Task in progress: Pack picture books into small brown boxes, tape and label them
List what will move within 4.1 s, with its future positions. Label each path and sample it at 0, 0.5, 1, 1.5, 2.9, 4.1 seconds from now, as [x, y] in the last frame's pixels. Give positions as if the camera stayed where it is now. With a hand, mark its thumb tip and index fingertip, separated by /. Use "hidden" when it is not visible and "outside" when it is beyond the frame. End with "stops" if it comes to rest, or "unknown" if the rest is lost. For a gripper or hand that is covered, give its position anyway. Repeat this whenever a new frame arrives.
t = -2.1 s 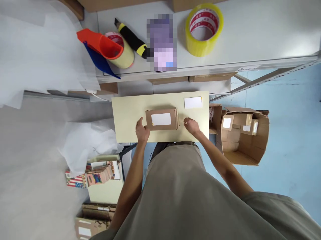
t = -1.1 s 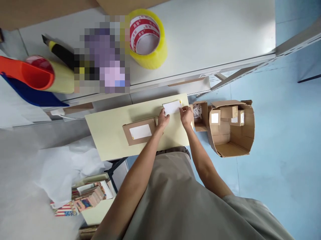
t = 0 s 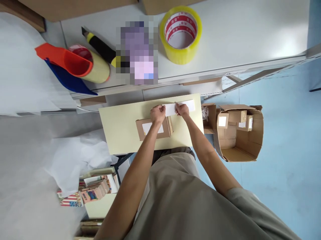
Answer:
white adhesive label: [170, 109] [169, 110] [162, 109] [155, 123] [147, 137] [72, 208]
left hand: [164, 106]/[165, 110] [163, 106]/[165, 110] [158, 105]/[160, 111] [156, 127]/[159, 127] [151, 147]/[149, 150] [112, 192]/[113, 193]
right hand: [176, 102]/[176, 110] [176, 103]/[177, 110] [175, 103]/[177, 110] [173, 102]/[171, 115] [166, 128]/[167, 118] [108, 199]/[112, 199]

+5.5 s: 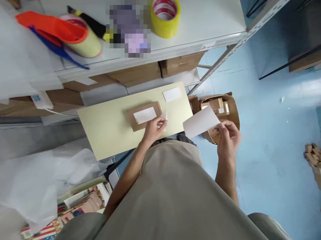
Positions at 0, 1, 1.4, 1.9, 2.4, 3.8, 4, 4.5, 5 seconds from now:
white adhesive label: [201, 122] [246, 111] [244, 115] [240, 107] [211, 111] [130, 128] [134, 127] [142, 124] [145, 116]
label backing paper: [166, 119] [205, 103] [206, 102] [213, 105] hidden hidden hidden hidden hidden
left hand: [167, 121]/[166, 124] [205, 107]/[203, 108] [205, 105]/[204, 106] [211, 105]/[210, 106] [206, 114]/[198, 118] [110, 130]/[114, 131] [116, 129]/[120, 130] [131, 128]/[134, 130] [135, 116]/[136, 119]
right hand: [220, 123]/[219, 127] [254, 112]/[250, 117] [252, 116]/[248, 121] [244, 111]/[240, 115] [207, 122]/[205, 124] [146, 131]/[149, 133] [150, 126]/[152, 131] [152, 121]/[155, 124] [155, 113]/[156, 116]

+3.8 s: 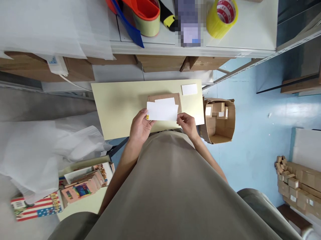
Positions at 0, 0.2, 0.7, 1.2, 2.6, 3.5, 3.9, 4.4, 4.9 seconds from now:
white adhesive label: [162, 111] [166, 111] [166, 111] [164, 104] stops
left hand: [147, 109]/[147, 111] [152, 110]/[151, 111] [158, 112]/[156, 115] [156, 102]/[155, 105] [157, 103]/[157, 104] [156, 105]/[157, 105] [157, 105]/[157, 105] [157, 108]/[157, 105] [156, 110]/[154, 105]
right hand: [176, 117]/[176, 119] [181, 113]/[180, 118] [177, 109]/[178, 113] [174, 103]/[173, 107] [174, 104]/[174, 107] [166, 102]/[168, 101] [161, 108]/[165, 106] [158, 107]/[164, 103] [155, 102]/[162, 103]

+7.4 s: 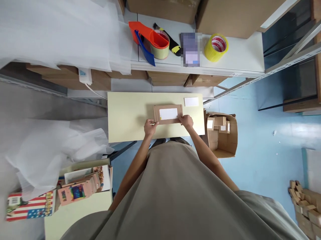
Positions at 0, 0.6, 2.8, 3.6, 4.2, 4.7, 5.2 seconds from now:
small brown cardboard box: [168, 114] [175, 126] [235, 128] stops
white adhesive label: [169, 114] hidden [236, 128] stops
left hand: [158, 122]/[154, 121] [161, 127]/[160, 125] [247, 128]/[247, 126] [228, 135]/[224, 133] [168, 172]/[170, 169] [110, 214]/[119, 203] outside/[58, 233]
right hand: [179, 117]/[182, 121] [188, 129]/[188, 127] unknown

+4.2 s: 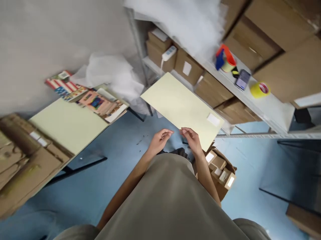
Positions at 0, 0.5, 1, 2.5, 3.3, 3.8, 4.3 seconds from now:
pink picture book: [93, 101] [93, 101] [93, 101] [114, 100] [185, 85] [187, 85] [177, 82]
left hand: [172, 133]/[173, 134] [114, 120]/[121, 124] [61, 97]/[72, 105] [105, 96]/[106, 100] [182, 78]/[179, 82] [183, 77]/[180, 82] [172, 80]/[171, 84]
right hand: [183, 130]/[180, 129] [121, 113]/[125, 115] [97, 99]/[100, 102] [111, 96]/[123, 101] [191, 89]/[190, 94] [191, 90]/[188, 92] [172, 79]/[173, 83]

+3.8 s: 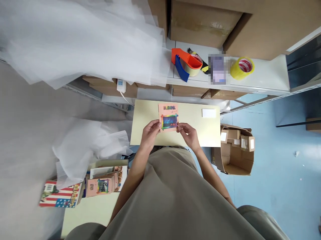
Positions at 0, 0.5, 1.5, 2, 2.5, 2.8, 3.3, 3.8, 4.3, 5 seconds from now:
pink picture book: [169, 117] [157, 124] [162, 132] [167, 129] [177, 132] [178, 134] [178, 132] [174, 130] [174, 128] [171, 127]
left hand: [162, 123]/[161, 121] [153, 136]/[155, 133] [153, 137]/[154, 136] [166, 139]/[167, 138] [168, 136]/[165, 128] [170, 137]/[169, 132] [171, 137]/[168, 137] [165, 134]/[162, 134] [164, 134]/[163, 133] [171, 135]/[173, 129]
right hand: [178, 127]/[176, 126] [152, 133]/[155, 130] [169, 135]/[168, 129] [166, 139]/[165, 133] [187, 134]/[181, 130] [188, 134]/[182, 130] [188, 135]/[185, 134] [184, 133]/[184, 131] [182, 131]/[180, 131] [175, 132]/[176, 129]

